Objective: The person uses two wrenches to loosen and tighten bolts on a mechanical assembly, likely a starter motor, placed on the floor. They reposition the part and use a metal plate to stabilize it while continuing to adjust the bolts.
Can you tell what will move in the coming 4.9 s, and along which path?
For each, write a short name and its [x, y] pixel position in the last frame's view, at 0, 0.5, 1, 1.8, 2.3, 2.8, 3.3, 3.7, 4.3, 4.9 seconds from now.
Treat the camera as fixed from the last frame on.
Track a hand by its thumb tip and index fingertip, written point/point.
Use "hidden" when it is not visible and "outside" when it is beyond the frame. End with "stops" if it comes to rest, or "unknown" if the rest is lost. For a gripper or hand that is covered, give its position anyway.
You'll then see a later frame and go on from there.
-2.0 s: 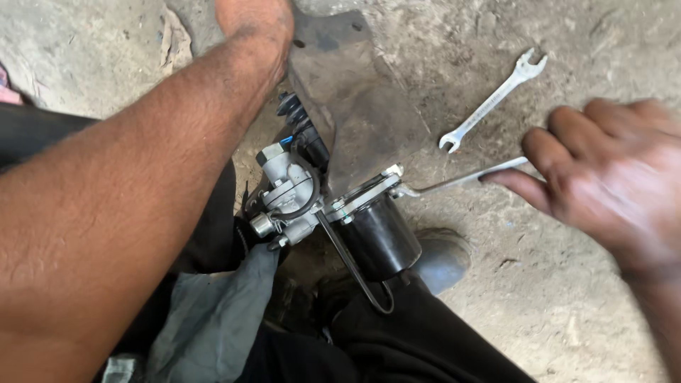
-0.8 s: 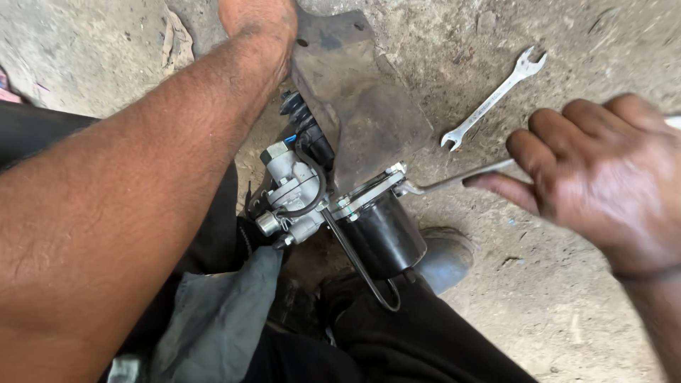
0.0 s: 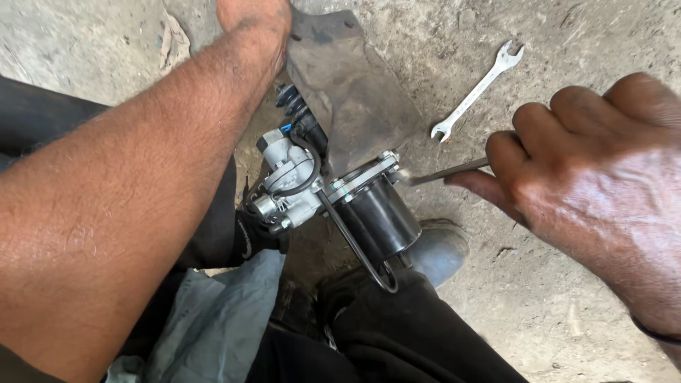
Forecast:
black and silver cylinder assembly with metal bracket plate: [343, 177] [350, 179] [347, 195] [343, 169] [346, 188] [340, 172] [342, 180] [341, 177] [343, 188] [333, 188]
long offset ring wrench: [505, 160] [498, 169] [507, 166] [505, 142] [505, 157] [511, 168] [501, 174] [484, 166] [494, 166] [486, 167]
left hand: outside outside/[263, 3] outside/[265, 5] outside outside outside outside outside outside outside/[275, 1]
right hand: [482, 185]/[561, 169] [508, 178]/[556, 215] [475, 188]/[541, 179] [470, 169]/[546, 161] [557, 99]/[556, 149] [465, 183]/[526, 181] [464, 168]/[530, 201] [465, 158]/[524, 181] [454, 182]/[502, 171] [449, 189]/[495, 169]

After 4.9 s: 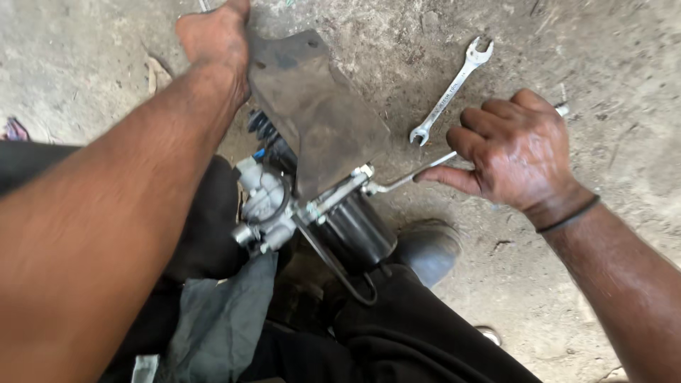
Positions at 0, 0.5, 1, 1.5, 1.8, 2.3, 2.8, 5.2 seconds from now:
black and silver cylinder assembly with metal bracket plate: [321, 191] [327, 176] [312, 188] [342, 193] [361, 174] [370, 142] hidden hidden
long offset ring wrench: [460, 152] [461, 151] [414, 231] [401, 240] [424, 232] [484, 236] [508, 232] [515, 284]
small silver open-end wrench: [204, 6] outside outside outside outside outside hidden hidden
left hand: outside/[239, 19] outside/[243, 19] outside outside outside outside unknown
right hand: [425, 178]/[471, 152] [434, 188]/[465, 151] [384, 237]/[387, 237] [358, 241]/[365, 212] [383, 231]/[390, 206] [483, 253]/[468, 250] [519, 245]/[543, 257] [494, 299]/[559, 322]

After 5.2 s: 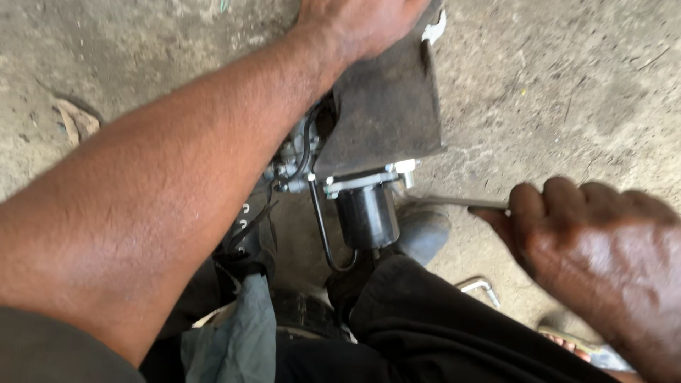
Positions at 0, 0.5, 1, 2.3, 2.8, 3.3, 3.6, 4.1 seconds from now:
black and silver cylinder assembly with metal bracket plate: hidden hidden [349, 174] hidden hidden [346, 149] [346, 141] [368, 117]
long offset ring wrench: [511, 207] [513, 192] [475, 205] [511, 182] [518, 167] [535, 163] [496, 175] [529, 158]
small silver open-end wrench: hidden hidden outside hidden hidden hidden outside [476, 5]
right hand: [495, 227]/[558, 231] [498, 205]/[568, 212] [452, 191]/[491, 185] [497, 206]/[562, 211] [501, 184]/[556, 175] [500, 177]/[559, 164] [469, 191]/[493, 170] [521, 161]/[518, 178]

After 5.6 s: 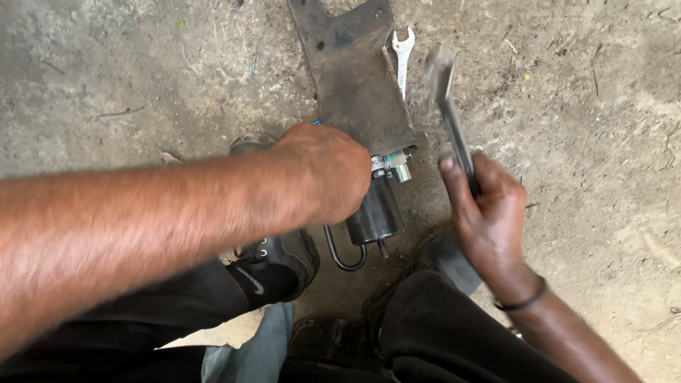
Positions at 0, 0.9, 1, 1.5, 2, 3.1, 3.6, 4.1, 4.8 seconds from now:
black and silver cylinder assembly with metal bracket plate: [372, 154] [356, 144] [356, 145] [357, 150] [354, 150] [362, 144] stops
long offset ring wrench: [466, 165] [381, 47] [382, 51] [381, 51] [376, 45] [485, 187] [445, 177] [440, 162] [474, 141]
left hand: [323, 203]/[321, 191] [341, 191]/[344, 195] [342, 188]/[343, 196] [349, 191]/[338, 198] [320, 183]/[306, 188] [347, 175]/[333, 173] [347, 170]/[337, 167] [349, 178]/[343, 171] [357, 178]/[349, 174]
right hand: [445, 158]/[449, 180] [380, 61]/[386, 37] [379, 60]/[385, 38] [375, 60]/[382, 39] [378, 60]/[383, 40] [482, 186]/[488, 184] [477, 180]/[491, 177] [457, 165]/[514, 164] [466, 169]/[563, 157]

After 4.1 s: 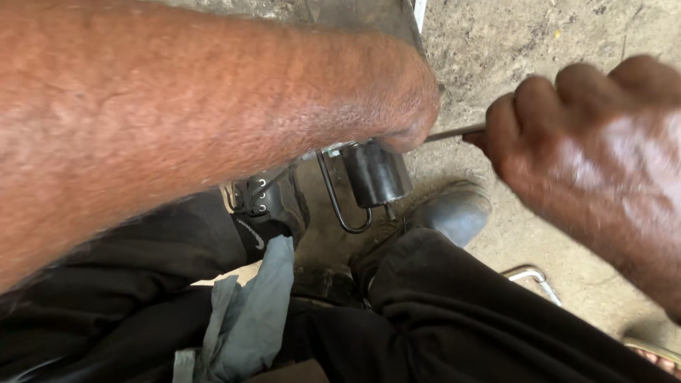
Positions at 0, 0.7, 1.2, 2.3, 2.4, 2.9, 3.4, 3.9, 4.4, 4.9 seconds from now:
black and silver cylinder assembly with metal bracket plate: [367, 144] [367, 144] [367, 144] [367, 144] [367, 144] [375, 86] [398, 81] [507, 75] [478, 89] [476, 47]
long offset ring wrench: [484, 128] [523, 109] [536, 114] [560, 107] [573, 135] [427, 143] [459, 142] [539, 127] [527, 151] [540, 121]
small silver open-end wrench: hidden hidden hidden [409, 85] [380, 49] [301, 22] [365, 13] outside outside outside
left hand: [380, 140]/[371, 131] [388, 140]/[378, 135] [389, 134]/[381, 135] [372, 111]/[361, 109] [369, 75]/[359, 70] [326, 24]/[319, 43] [378, 36]/[342, 52] [583, 9]/outside outside outside
right hand: [501, 132]/[565, 134] [506, 137]/[618, 130] [519, 140]/[628, 140] [570, 130]/[607, 130] [546, 141]/[547, 137] [391, 175]/[405, 144] [436, 153]/[414, 162] [539, 143]/[467, 157] [534, 133]/[495, 159] [565, 93]/[501, 108]

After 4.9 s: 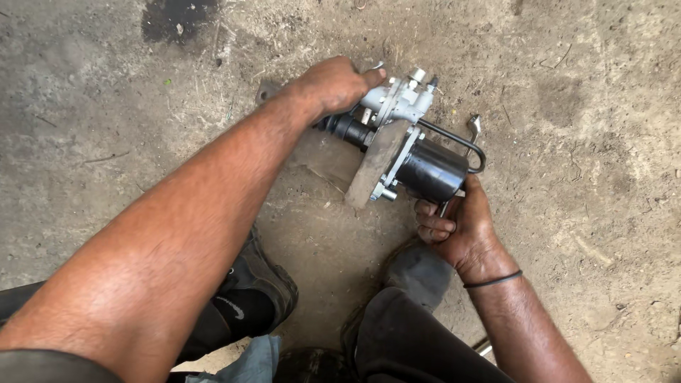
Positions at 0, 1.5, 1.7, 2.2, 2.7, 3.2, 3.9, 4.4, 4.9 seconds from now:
black and silver cylinder assembly with metal bracket plate: [385, 147] [356, 139] stops
long offset ring wrench: [452, 191] [391, 188] [387, 189] [390, 207] [379, 232] [355, 237] [380, 188] [378, 181] [371, 187]
left hand: [385, 71]/[359, 91] [329, 216]/[328, 188] [337, 208]/[330, 184] [342, 198]/[326, 168] [343, 201]/[327, 168] [350, 199]/[308, 158] [341, 196]/[323, 168] [343, 197]/[319, 168] [339, 196]/[318, 166]
right hand: [463, 167]/[418, 187] [382, 197]/[365, 195] [380, 199]/[361, 198] [398, 226]/[380, 239] [387, 234]/[373, 258] [362, 234]/[336, 242] [372, 234]/[356, 248] [362, 229]/[347, 235] [357, 212]/[343, 233]

